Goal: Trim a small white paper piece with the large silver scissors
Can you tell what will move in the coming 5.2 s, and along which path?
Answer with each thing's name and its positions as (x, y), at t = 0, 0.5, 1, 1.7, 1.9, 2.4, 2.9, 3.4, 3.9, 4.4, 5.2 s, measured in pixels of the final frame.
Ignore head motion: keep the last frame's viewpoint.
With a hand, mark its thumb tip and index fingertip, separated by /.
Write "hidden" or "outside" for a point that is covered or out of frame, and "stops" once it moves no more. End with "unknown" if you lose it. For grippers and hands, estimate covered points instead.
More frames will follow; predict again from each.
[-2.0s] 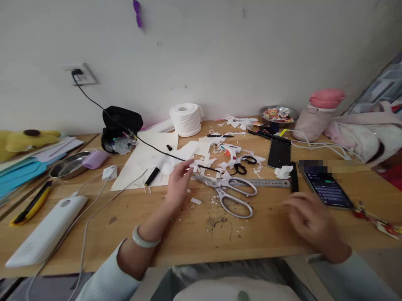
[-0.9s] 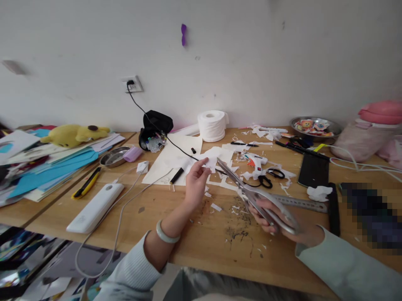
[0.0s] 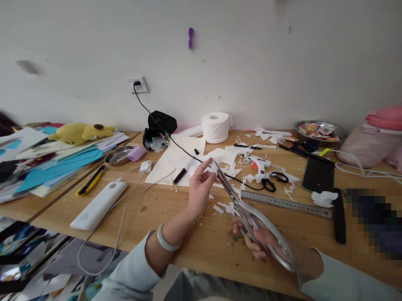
small white paper piece: (214, 167) (222, 174) (224, 176) (223, 177) (223, 178) (222, 178) (221, 179) (219, 178) stops
left hand: (216, 173)/(211, 158) (227, 183)/(213, 159) (223, 179)/(216, 172) (227, 178)/(224, 192) (225, 177)/(224, 192) (223, 177)/(223, 193) (222, 177)/(222, 192) (219, 173)/(219, 189) (217, 172)/(214, 185) stops
right hand: (248, 233)/(231, 220) (249, 226)/(229, 214) (247, 231)/(229, 212) (246, 234)/(230, 212) (246, 237)/(230, 214) (244, 238)/(229, 220) (239, 234)/(227, 223) (239, 233)/(231, 227) (237, 234)/(231, 227) (238, 234)/(232, 228) (255, 236)/(232, 225)

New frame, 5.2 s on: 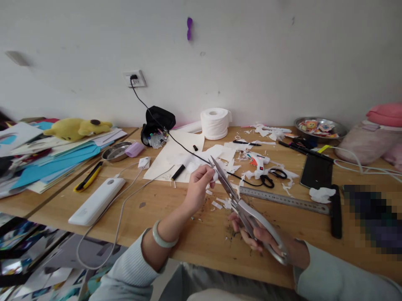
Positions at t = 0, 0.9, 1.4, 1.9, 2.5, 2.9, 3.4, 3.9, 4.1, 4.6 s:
large silver scissors: (239, 207) (239, 207) (238, 207) (240, 205) (239, 206) (240, 207) (272, 185) (269, 187) (272, 184) (279, 180)
small white paper piece: (215, 175) (215, 176) (214, 175) (215, 175) (217, 177) (218, 178) (242, 209) (247, 211) (250, 205) (248, 200)
left hand: (215, 170)/(212, 181) (215, 171)/(210, 181) (215, 171)/(211, 181) (216, 170)/(212, 181) (218, 173)/(214, 183) (218, 173)/(214, 184) (248, 204)/(237, 214) (254, 209)/(245, 216) (256, 214)/(247, 212) (251, 206)/(241, 201)
right hand: (253, 231)/(230, 220) (247, 221)/(234, 227) (242, 218)/(235, 227) (256, 224)/(235, 227) (252, 221)/(234, 226) (252, 221)/(237, 228) (249, 206)/(252, 207) (246, 209)/(253, 206) (247, 203)/(257, 202) (252, 196)/(261, 197)

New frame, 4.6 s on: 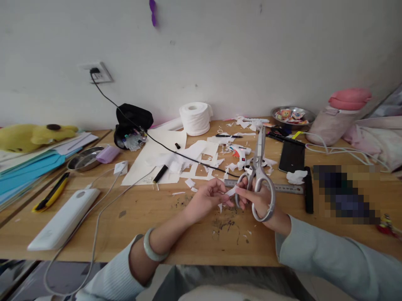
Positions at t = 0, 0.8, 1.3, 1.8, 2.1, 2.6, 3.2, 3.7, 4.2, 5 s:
large silver scissors: (258, 169) (247, 172) (237, 179) (239, 176) (234, 178) (236, 177) (234, 179) (249, 170) (250, 167) (240, 177)
small white paper piece: (231, 192) (217, 170) (210, 174) (207, 172) (206, 175) (208, 176) (212, 177) (233, 196) (233, 198) (210, 172)
left hand: (234, 198)/(225, 194) (212, 174)/(216, 171) (211, 172)/(205, 175) (210, 172)/(203, 175) (206, 174)/(206, 171) (204, 168)/(210, 169) (213, 175)/(206, 177) (233, 193)/(221, 193) (239, 206)/(232, 196) (215, 177)/(214, 167)
right hand: (234, 188)/(243, 187) (249, 181)/(234, 192) (240, 188)/(227, 203) (241, 187)/(228, 198) (238, 189)/(227, 202) (239, 190)/(228, 201) (235, 196)/(228, 204) (231, 196)/(237, 189) (234, 192)/(239, 183) (241, 192)/(230, 190)

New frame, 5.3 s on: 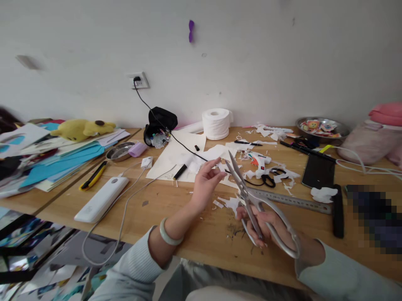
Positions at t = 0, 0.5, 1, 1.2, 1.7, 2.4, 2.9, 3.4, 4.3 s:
left hand: (225, 173)/(221, 159) (219, 168)/(214, 157) (218, 169)/(213, 159) (219, 170)/(210, 164) (222, 173)/(210, 170) (222, 173)/(213, 169) (221, 173)/(213, 168) (223, 175)/(215, 168) (221, 168)/(217, 173)
right hand: (254, 214)/(238, 216) (250, 220)/(239, 215) (242, 220)/(230, 208) (240, 220)/(229, 209) (242, 218)/(232, 213) (246, 217)/(237, 214) (246, 216)/(237, 214) (245, 215)/(236, 213) (252, 206)/(243, 216)

